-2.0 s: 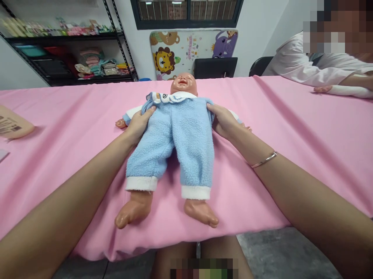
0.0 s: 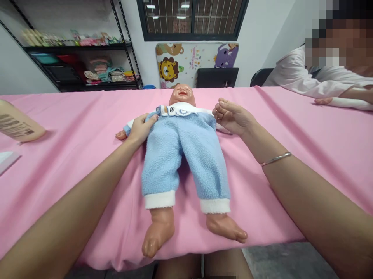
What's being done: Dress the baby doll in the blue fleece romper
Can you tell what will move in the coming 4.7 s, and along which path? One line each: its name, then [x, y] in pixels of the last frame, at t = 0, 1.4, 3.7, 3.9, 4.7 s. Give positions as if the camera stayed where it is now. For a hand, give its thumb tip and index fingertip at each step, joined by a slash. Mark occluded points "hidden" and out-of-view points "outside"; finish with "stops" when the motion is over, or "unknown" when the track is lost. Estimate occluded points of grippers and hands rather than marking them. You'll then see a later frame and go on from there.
blue fleece romper: [183, 152] [192, 153] hidden [188, 152] [186, 151]
left hand: [158, 115]/[158, 119] [168, 126]/[171, 118] [127, 118]/[118, 116] [129, 126]/[120, 120] [179, 126]/[181, 117]
right hand: [215, 105]/[218, 105] [159, 101]/[151, 90] unknown

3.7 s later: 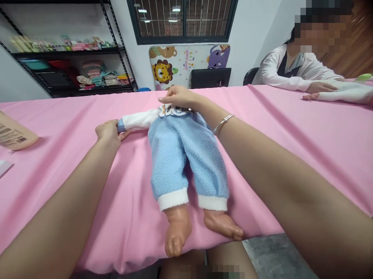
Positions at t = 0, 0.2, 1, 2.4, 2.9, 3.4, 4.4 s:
left hand: [123, 122]/[114, 121] [125, 130]/[116, 124] [175, 127]/[176, 119] [217, 147]/[214, 145] [215, 143]/[213, 143] [209, 136]/[205, 133] [195, 116]/[203, 100]

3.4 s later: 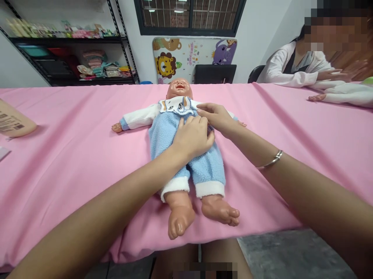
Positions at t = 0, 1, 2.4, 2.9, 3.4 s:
left hand: [210, 131]/[207, 128] [197, 110]/[206, 93] [201, 111]/[206, 100] [202, 111]/[206, 100] [203, 106]/[211, 88]
right hand: [195, 112]/[195, 107] [216, 124]/[225, 111] [233, 111]/[243, 109] [233, 110]/[236, 106] [206, 108]/[204, 104]

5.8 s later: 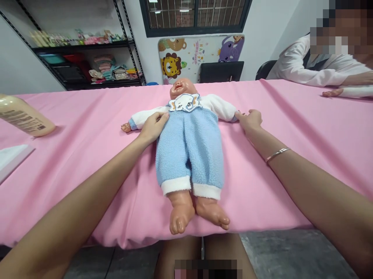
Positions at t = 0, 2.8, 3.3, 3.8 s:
left hand: [169, 115]/[170, 117] [166, 126]/[165, 124] [169, 128]/[168, 127] [164, 120]/[161, 122]

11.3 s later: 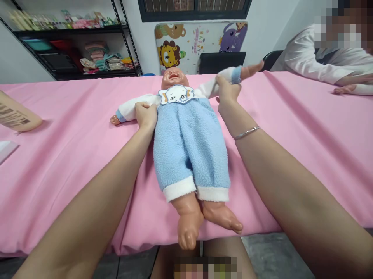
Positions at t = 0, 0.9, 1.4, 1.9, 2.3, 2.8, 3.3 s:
left hand: [153, 109]/[147, 107] [146, 109]/[145, 114] [157, 107]/[154, 117] [159, 102]/[156, 115] [165, 105]/[159, 117] [162, 109]/[157, 110] [150, 110]/[150, 107]
right hand: [216, 80]/[224, 81] [224, 110]/[238, 101] [212, 113]/[216, 118] [174, 202]/[183, 201] [159, 217]/[174, 227] [156, 205]/[165, 207] [182, 90]/[193, 90]

